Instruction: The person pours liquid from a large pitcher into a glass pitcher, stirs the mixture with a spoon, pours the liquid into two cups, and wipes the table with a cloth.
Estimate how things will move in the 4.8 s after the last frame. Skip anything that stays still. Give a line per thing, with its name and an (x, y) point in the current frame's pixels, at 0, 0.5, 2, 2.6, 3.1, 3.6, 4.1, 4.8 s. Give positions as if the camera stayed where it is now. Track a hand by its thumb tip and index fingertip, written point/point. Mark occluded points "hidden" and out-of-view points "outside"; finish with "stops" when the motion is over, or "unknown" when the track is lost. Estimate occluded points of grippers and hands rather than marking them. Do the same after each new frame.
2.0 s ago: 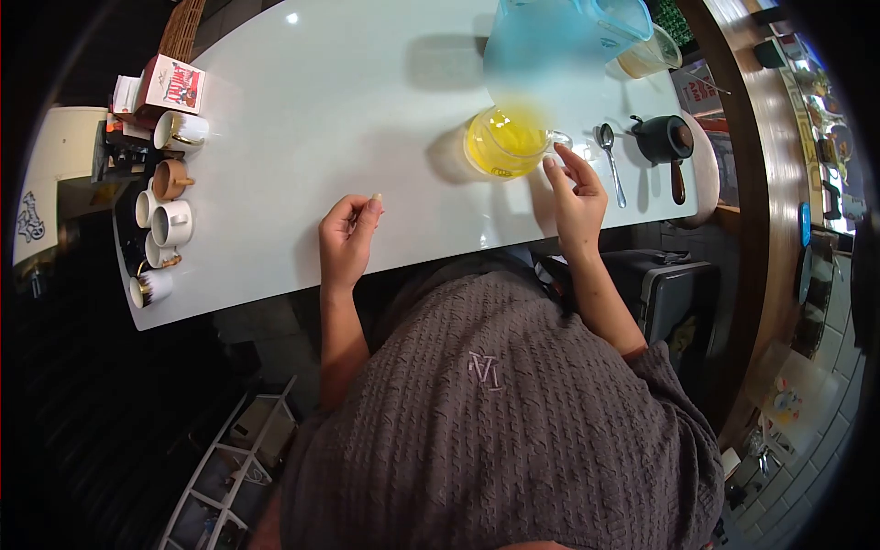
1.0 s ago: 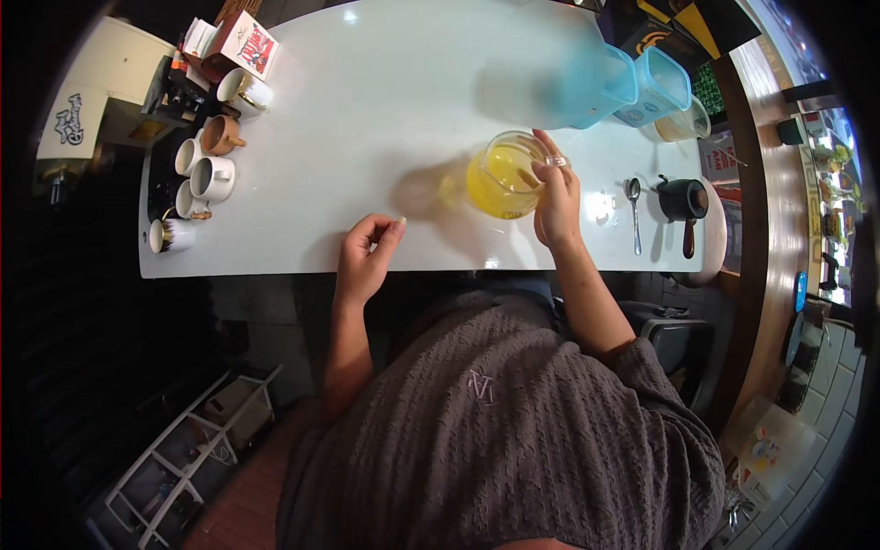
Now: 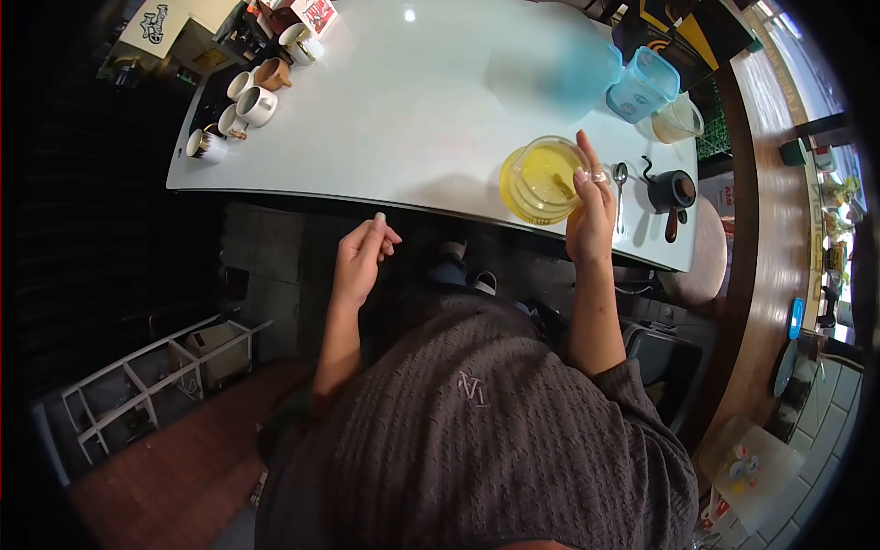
glass pitcher with yellow liquid: (543, 180) (487, 141) (398, 80) (432, 96) (523, 137) (549, 156) (559, 157) (523, 80)
cream ceramic mug: (242, 87) (242, 87) (237, 79) (286, 58) (390, 107) (395, 113) (395, 111) (373, 102)
left hand: (384, 222)/(394, 238) (296, 121)/(305, 124) (248, 82)/(228, 79) (294, 74)/(281, 41) (379, 128)/(404, 88) (383, 133)/(410, 91) (414, 139)/(421, 137) (361, 121)/(364, 143)
right hand: (580, 172)/(572, 145) (521, 120)/(517, 102) (432, 59)/(435, 53) (466, 81)/(464, 75) (564, 130)/(554, 119) (595, 147)/(582, 133) (601, 149)/(593, 132) (560, 61)/(546, 61)

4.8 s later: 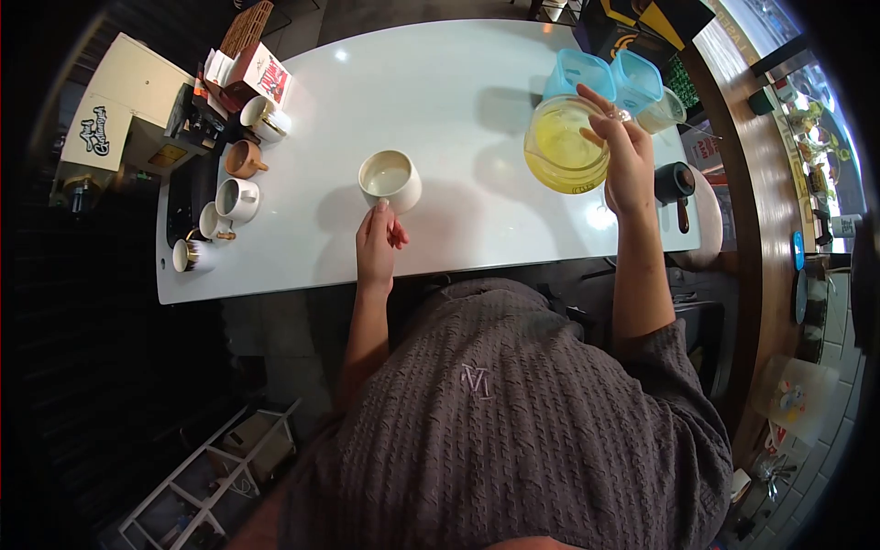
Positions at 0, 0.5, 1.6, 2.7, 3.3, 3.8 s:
glass pitcher with yellow liquid: (568, 143) (448, 90) (323, 147) (300, 167) (304, 163) (308, 159)
cream ceramic mug: (389, 180) (367, 184) (348, 213) (337, 225) stops
left hand: (380, 204)/(390, 227) (334, 203)/(346, 230) (320, 232)/(329, 255) (305, 244)/(317, 268) (310, 244)/(323, 265) (318, 248)/(334, 253)
right hand: (599, 117)/(576, 112) (462, 47)/(446, 44) (320, 121)/(303, 86) (298, 145)/(275, 103) (299, 143)/(281, 99) (302, 138)/(293, 100)

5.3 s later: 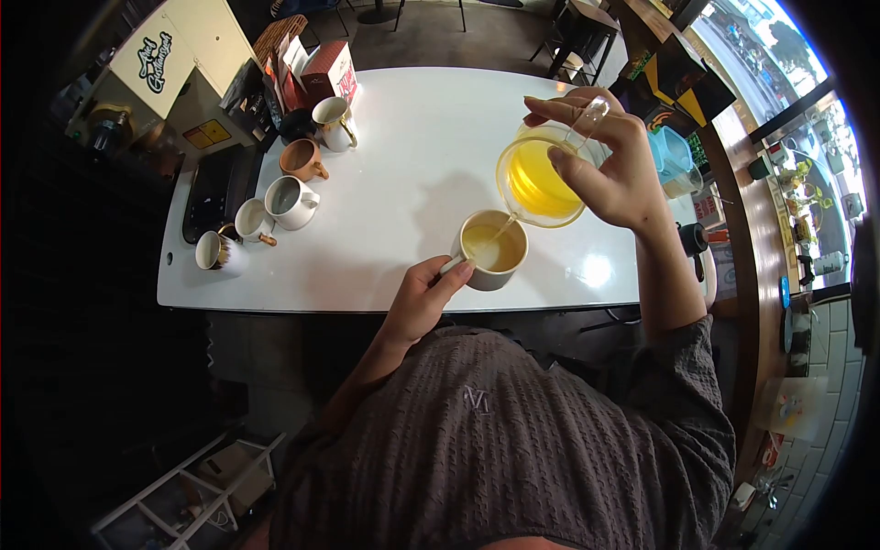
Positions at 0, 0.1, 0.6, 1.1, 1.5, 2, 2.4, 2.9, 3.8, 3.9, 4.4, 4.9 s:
glass pitcher with yellow liquid: (547, 175) (548, 175) (555, 179) (544, 180) (535, 180) (532, 181) (534, 179) (540, 175) (534, 174) (534, 176) (531, 175) (524, 173)
left hand: (464, 266)/(471, 280) (466, 266)/(473, 281) (475, 266)/(477, 281) (464, 270)/(470, 282) (452, 268)/(460, 283) (446, 267)/(455, 286) (450, 268)/(460, 287) (455, 266)/(464, 286) (453, 268)/(466, 287) (453, 268)/(465, 288) (450, 266)/(452, 292) (441, 267)/(452, 289)
right hand: (562, 160)/(541, 118) (567, 162)/(540, 108) (570, 165)/(552, 123) (558, 166)/(541, 122) (548, 165)/(535, 123) (543, 165)/(529, 121) (546, 163)/(532, 122) (554, 159)/(537, 116) (550, 157)/(523, 114) (546, 156)/(519, 111) (547, 154)/(516, 105) (539, 151)/(508, 100)

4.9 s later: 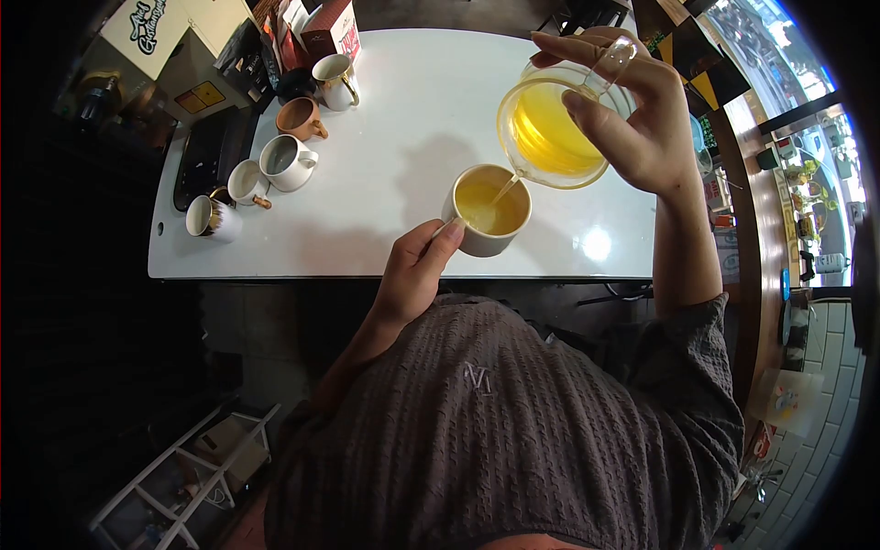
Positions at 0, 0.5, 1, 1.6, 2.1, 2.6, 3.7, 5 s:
glass pitcher with yellow liquid: (557, 124) (553, 121) (555, 123) (557, 129) (559, 138) (557, 143) (536, 140) (517, 121)
cream ceramic mug: (490, 209) (488, 205) (490, 203) (491, 206) (490, 210) (488, 216) (474, 215) (462, 203)
left hand: (453, 226)/(464, 251) (451, 224)/(448, 256) (452, 223)/(449, 255) (452, 226)/(451, 258) (450, 232)/(445, 263) (447, 239)/(443, 269) (436, 240)/(434, 270) (427, 231)/(430, 260)
right hand: (575, 102)/(542, 46) (568, 100)/(537, 43) (570, 99)/(538, 43) (571, 104)/(539, 50) (573, 115)/(546, 63) (574, 122)/(542, 68) (555, 118)/(516, 59) (531, 94)/(490, 41)

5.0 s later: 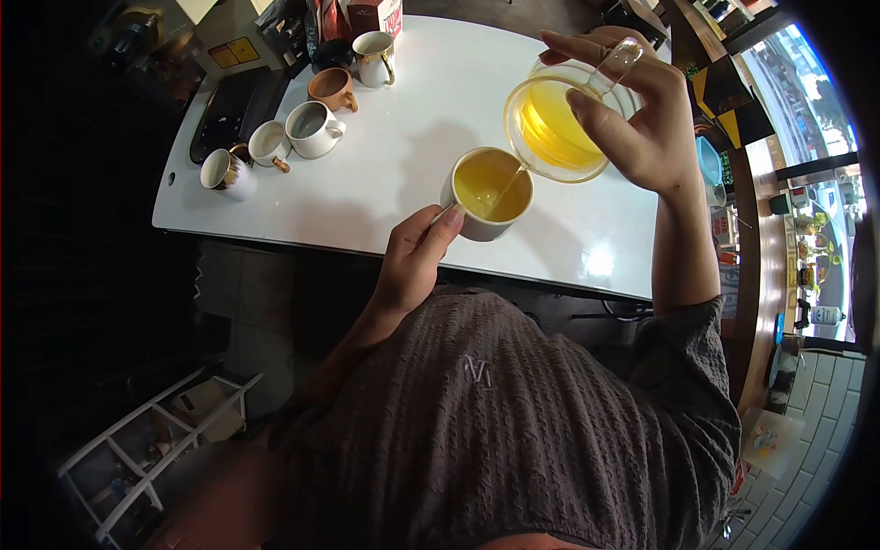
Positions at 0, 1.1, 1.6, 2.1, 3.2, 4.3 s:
left hand: (451, 214)/(449, 242) (460, 200)/(463, 229) (460, 202)/(468, 228) (461, 210)/(474, 231) (456, 216)/(466, 240) (459, 209)/(461, 236)

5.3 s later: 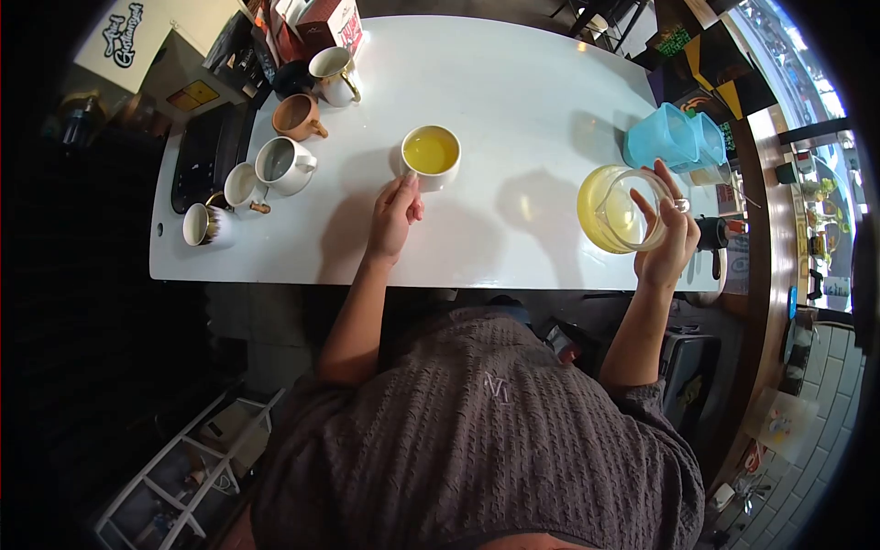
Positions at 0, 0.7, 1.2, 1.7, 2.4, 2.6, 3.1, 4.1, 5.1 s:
glass pitcher with yellow liquid: (623, 209) (651, 248) (637, 250) (633, 252) (620, 157) (594, 150) (595, 159) (588, 175) (583, 190)
cream ceramic mug: (430, 157) (446, 139) (441, 145) stops
white mug with grey interior: (283, 165) (283, 165) (283, 165) (284, 168) (401, 216) (454, 226) (510, 227) (505, 234) (514, 251)
left hand: (410, 178)/(418, 196) (426, 156)/(436, 170) (320, 165)/(311, 165) (295, 163)/(315, 162) (361, 255)/(377, 278) (404, 255)/(414, 282) (461, 249)/(461, 279) (460, 257)/(463, 288) (469, 268)/(469, 300)
right hand: (668, 199)/(652, 176) (696, 248)/(685, 217) (682, 250)/(670, 213) (678, 251)/(666, 214) (678, 143)/(652, 94) (641, 130)/(611, 68) (622, 142)/(586, 66) (607, 175)/(577, 67) (604, 190)/(576, 80)

